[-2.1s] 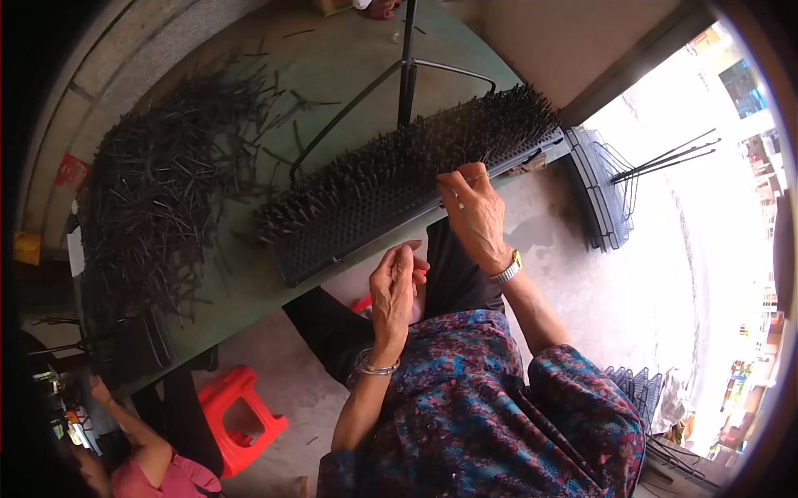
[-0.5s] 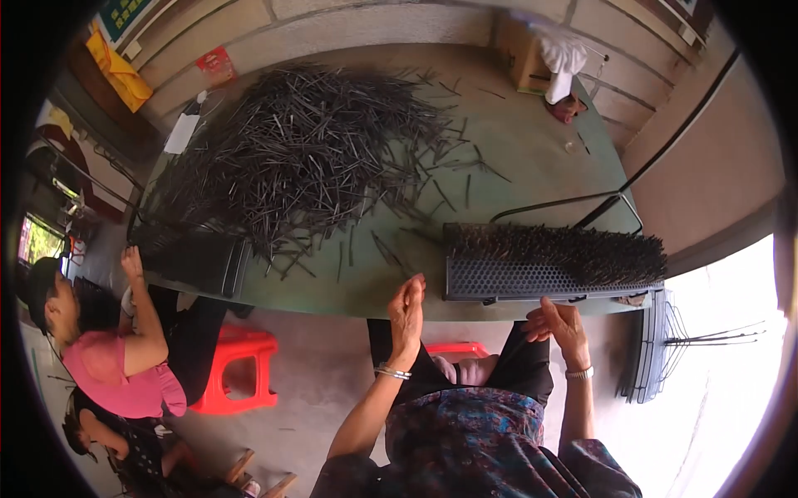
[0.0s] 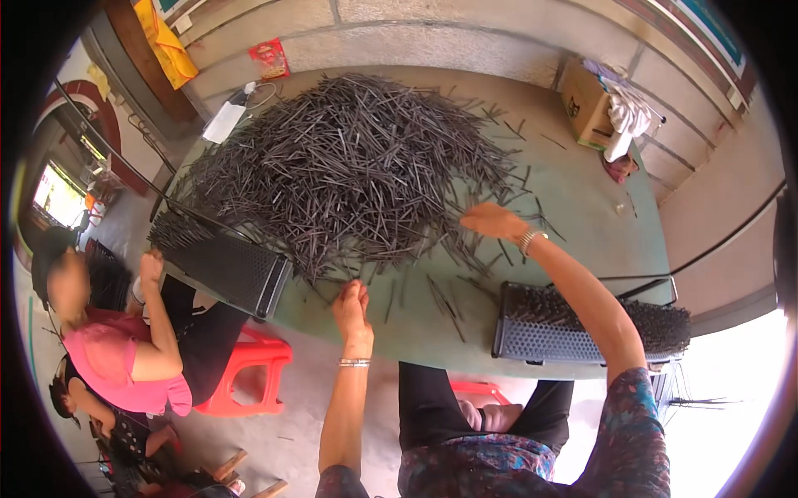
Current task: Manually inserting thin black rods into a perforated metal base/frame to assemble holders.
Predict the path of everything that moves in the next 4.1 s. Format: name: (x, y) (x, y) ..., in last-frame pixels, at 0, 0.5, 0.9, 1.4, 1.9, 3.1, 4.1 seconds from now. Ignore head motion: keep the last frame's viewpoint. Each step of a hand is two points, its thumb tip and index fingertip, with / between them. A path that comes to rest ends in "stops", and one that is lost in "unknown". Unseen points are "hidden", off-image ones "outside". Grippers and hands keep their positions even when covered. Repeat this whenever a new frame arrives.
bundle of thin black rods: hidden hidden (425, 220) (452, 252) (462, 253) (436, 241) (444, 230)
left hand: (352, 282)/(353, 281) (384, 239)/(391, 247) (402, 220)/(410, 230) (444, 256)/(449, 258) (387, 299)/(387, 294) (435, 227)/(448, 236) (419, 196)/(425, 205)
right hand: (460, 220)/(468, 219) (414, 199)/(441, 193) (407, 200)/(429, 203) (439, 234)/(450, 238) (485, 228)/(492, 229) (446, 235)/(449, 237) (465, 247)/(467, 238)

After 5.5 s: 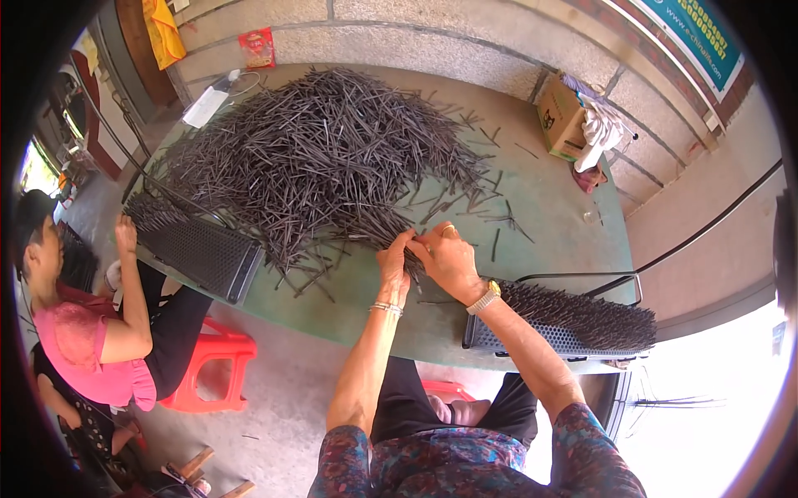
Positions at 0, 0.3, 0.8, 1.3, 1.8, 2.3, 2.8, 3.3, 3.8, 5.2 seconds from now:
bundle of thin black rods: (397, 239) (406, 233) (410, 246) (402, 249) (403, 255) (397, 255) (396, 266) (399, 274) (381, 275) (451, 352)
left hand: (410, 230)/(413, 232) (423, 249)/(408, 239) (427, 256)/(410, 243) (421, 253)/(418, 257) (407, 239)/(411, 236) (412, 260)/(401, 249) (415, 266)/(402, 253) (414, 275)/(404, 271) (397, 270)/(397, 271) (470, 356)/(471, 352)
right hand: (413, 256)/(423, 231) (383, 242)/(411, 210) (403, 230)/(402, 232) (452, 176)/(430, 188) (405, 229)/(411, 224) (406, 232)/(393, 236) (396, 241)/(395, 232) (441, 239)/(436, 229) (534, 292)/(538, 275) (492, 309)/(496, 303)

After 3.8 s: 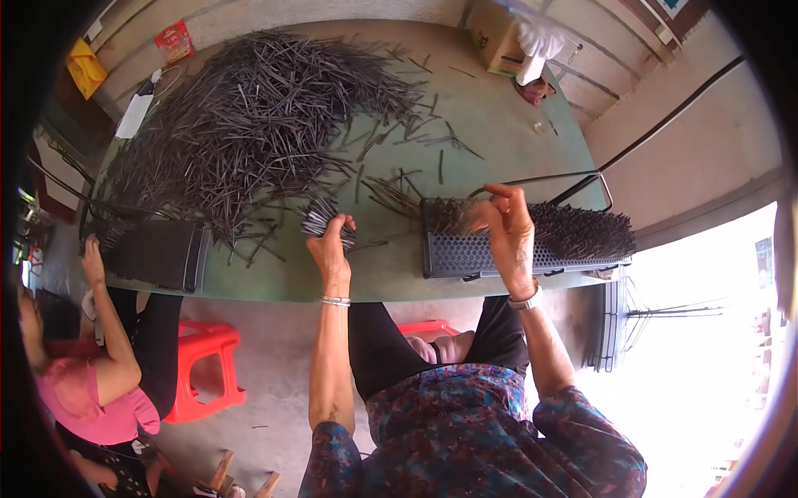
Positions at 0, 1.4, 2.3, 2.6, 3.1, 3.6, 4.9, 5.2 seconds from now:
bundle of thin black rods: (327, 224) (416, 288) (428, 296) (428, 295) (430, 293) (424, 299) (432, 299) (433, 301)
left hand: (341, 214)/(342, 215) (433, 287)/(434, 283) (447, 286)/(449, 287) (448, 289)/(449, 291) (453, 289)/(452, 289) (441, 289)/(443, 291) (446, 287)/(451, 285) (451, 289)/(454, 286)
right hand: (486, 205)/(487, 186) (446, 233)/(448, 226) (476, 220)/(476, 217) (452, 218)/(457, 212) (456, 240)/(452, 227) (453, 230)/(454, 224) (478, 216)/(476, 211) (473, 223)/(471, 216)

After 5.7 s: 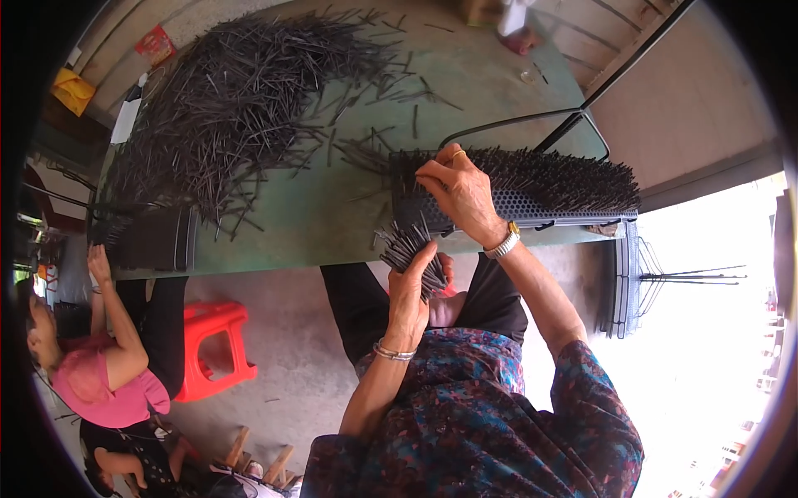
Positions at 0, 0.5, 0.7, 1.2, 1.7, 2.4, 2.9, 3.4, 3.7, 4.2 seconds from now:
bundle of thin black rods: (410, 255) (413, 254) (414, 256) (415, 253) (420, 253) (422, 250) stops
left hand: (432, 243)/(435, 249) (436, 242)/(439, 248) (435, 245)/(439, 249) (436, 243)/(441, 248) (442, 242)/(444, 242) (448, 247)/(446, 238) (447, 251)/(444, 238) (449, 249)/(447, 241) (453, 250)/(455, 245) (447, 238)/(452, 240)
right hand: (423, 180)/(422, 171) (432, 179)/(435, 162) (436, 215)/(434, 204) (452, 171)/(456, 168) (446, 225)/(446, 219) (463, 165)/(465, 161) (449, 177)/(453, 169) (453, 188)/(458, 181) (463, 226)/(458, 229) (473, 168)/(475, 161)

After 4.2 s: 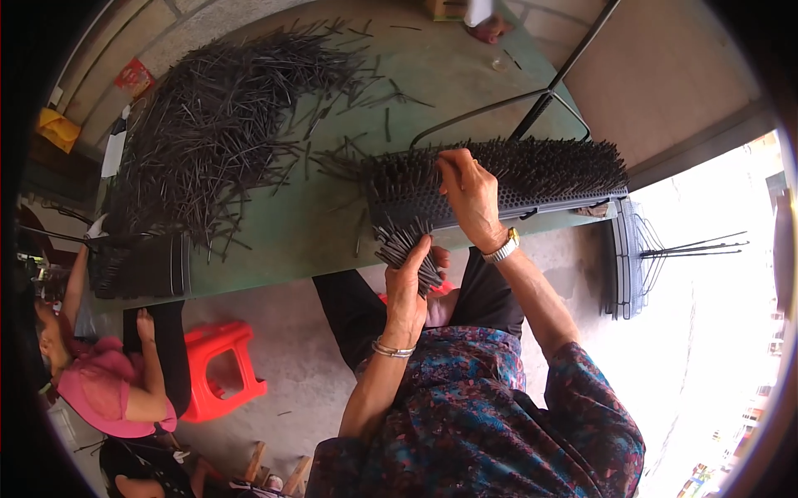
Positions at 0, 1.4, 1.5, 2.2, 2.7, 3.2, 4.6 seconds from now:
bundle of thin black rods: (407, 251) (411, 249) (412, 249) (414, 252) (421, 253) stops
left hand: (425, 238)/(431, 240) (431, 237)/(432, 237) (433, 238)/(434, 237) (430, 236)/(435, 235) (438, 238)/(444, 242) (437, 239)/(444, 244) (449, 239)/(454, 239)
right hand: (443, 165)/(444, 157) (439, 185)/(441, 176) (442, 195)/(444, 184) (467, 172)/(467, 167) (463, 169)/(463, 163) (446, 185)/(444, 174) (458, 221)/(451, 219)

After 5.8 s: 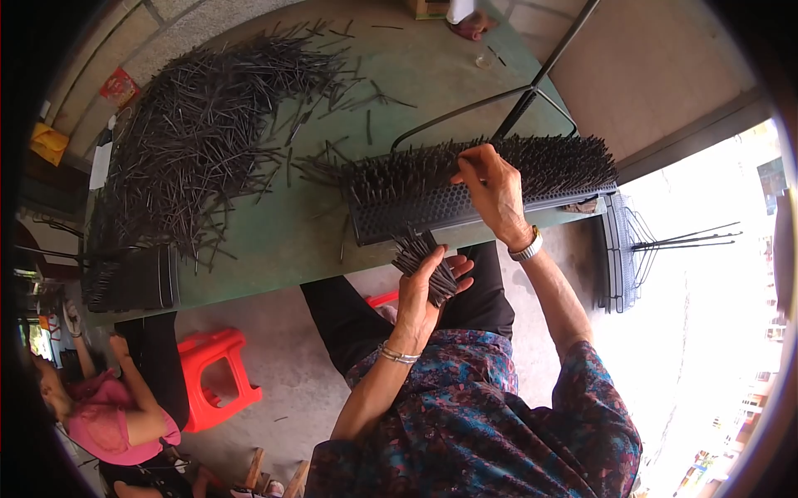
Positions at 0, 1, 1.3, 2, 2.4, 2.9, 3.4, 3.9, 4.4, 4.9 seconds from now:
left hand: (437, 251)/(444, 248) (435, 250)/(442, 251) (435, 249)/(441, 252) (440, 249)/(445, 252) (448, 249)/(451, 249) (442, 235)/(445, 238) stops
right hand: (464, 163)/(467, 159) (448, 180)/(446, 170) (453, 177)/(451, 169) (450, 186)/(451, 172) (446, 233)/(443, 226) (480, 179)/(478, 178) (480, 182)/(483, 180) (476, 188)/(474, 181) (464, 184)/(462, 177) (457, 182)/(456, 164)

